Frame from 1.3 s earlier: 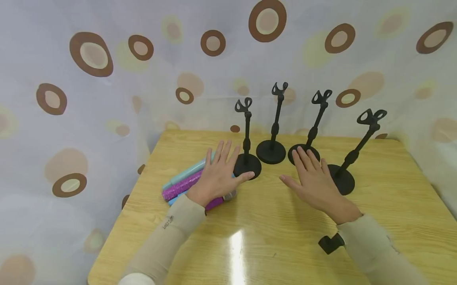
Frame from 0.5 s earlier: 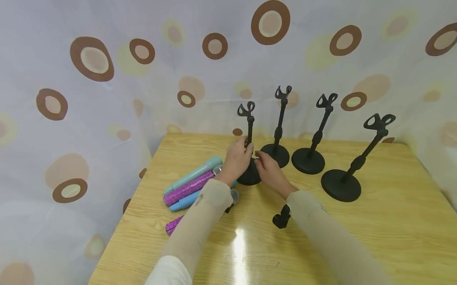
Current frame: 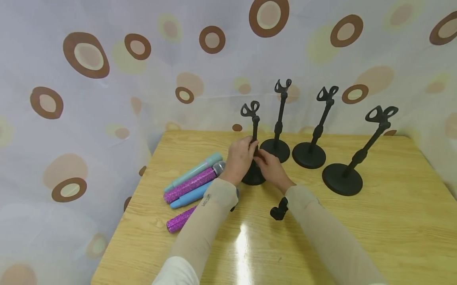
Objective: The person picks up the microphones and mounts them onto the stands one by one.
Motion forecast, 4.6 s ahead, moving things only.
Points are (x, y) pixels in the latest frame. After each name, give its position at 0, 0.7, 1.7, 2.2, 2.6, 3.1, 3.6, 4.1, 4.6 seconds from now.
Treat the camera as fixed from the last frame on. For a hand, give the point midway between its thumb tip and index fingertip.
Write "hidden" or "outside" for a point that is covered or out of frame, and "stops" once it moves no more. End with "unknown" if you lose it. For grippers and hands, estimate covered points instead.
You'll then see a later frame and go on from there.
black microphone stand: (254, 147) (260, 155) (273, 171) (280, 179) (284, 188) (286, 194) (286, 199) stops
purple glitter microphone: (187, 218) (187, 218) (187, 218) (187, 218) (187, 218) (187, 218) (187, 218) (187, 218) (207, 222)
left hand: (261, 143) (266, 151) (280, 164) (287, 170) (291, 180) (294, 190) (296, 194) (267, 191) (226, 199)
right hand: (257, 154) (262, 161) (274, 179) (280, 185) (282, 193) (285, 201) (286, 206) stops

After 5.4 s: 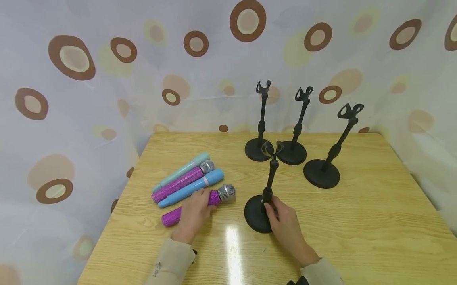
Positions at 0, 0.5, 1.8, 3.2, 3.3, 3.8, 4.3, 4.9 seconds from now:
purple glitter microphone: (199, 206) (217, 181) (249, 133) (276, 130) (277, 131) (283, 141) (283, 135) (280, 133)
left hand: (220, 197) (230, 176) (257, 127) (282, 127) (282, 130) (278, 141) (281, 141) (277, 142)
right hand: (268, 200) (269, 200) (268, 200) (278, 147) (277, 147) (279, 147) (278, 150) (280, 145)

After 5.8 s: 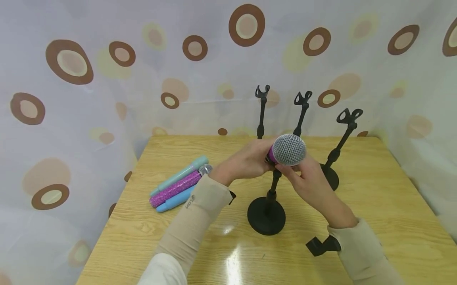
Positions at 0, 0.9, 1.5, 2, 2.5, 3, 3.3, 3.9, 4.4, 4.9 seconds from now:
purple glitter microphone: (280, 153) (278, 162) (276, 170) stops
left hand: (286, 158) (282, 168) (282, 172) (266, 172) (280, 190) (279, 191) (282, 192) stops
right hand: (282, 159) (281, 166) (280, 175) (276, 195) (269, 211) (271, 212) (269, 212) (271, 204) stops

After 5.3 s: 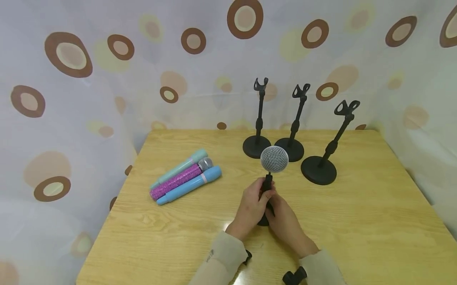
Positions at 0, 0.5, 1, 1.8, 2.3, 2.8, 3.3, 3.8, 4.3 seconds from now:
black microphone stand: (266, 186) (261, 184) (259, 179) (247, 159) (240, 149) (235, 141) (231, 136) (227, 130) (227, 130)
purple glitter microphone: (273, 160) (267, 157) (261, 151) (246, 132) (238, 122) (232, 115) (228, 110) (226, 105) (225, 104)
left hand: (278, 184) (260, 197) (257, 200) (247, 181) (243, 170) (239, 161) (238, 158) (239, 155) (259, 153)
right hand: (267, 198) (264, 206) (263, 200) (253, 181) (248, 171) (242, 163) (247, 158) (263, 153) (263, 155)

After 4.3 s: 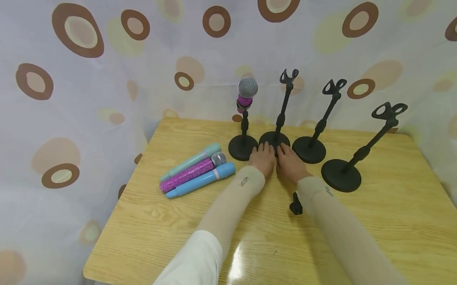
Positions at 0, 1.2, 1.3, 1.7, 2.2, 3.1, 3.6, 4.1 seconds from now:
black microphone stand: (281, 120) (284, 131) (285, 134) (287, 149) (286, 165) (288, 189) (286, 191) (291, 189)
left hand: (277, 152) (278, 161) (277, 164) (280, 177) (278, 189) (278, 208) (274, 213) (226, 181)
right hand: (281, 154) (284, 164) (284, 166) (284, 180) (283, 194) stops

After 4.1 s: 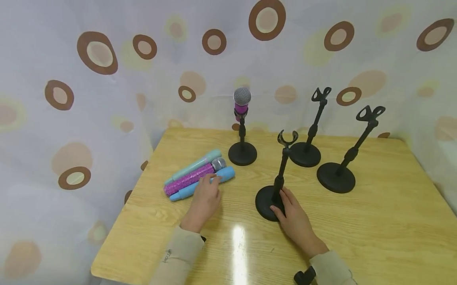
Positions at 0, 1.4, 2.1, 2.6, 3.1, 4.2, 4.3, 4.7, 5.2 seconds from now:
blue microphone: (201, 185) (242, 155) (281, 109) (295, 123) (296, 118) (294, 132) stops
left hand: (225, 183) (244, 160) (282, 116) (296, 125) (293, 132) (295, 140) (296, 140) (294, 139) (280, 149)

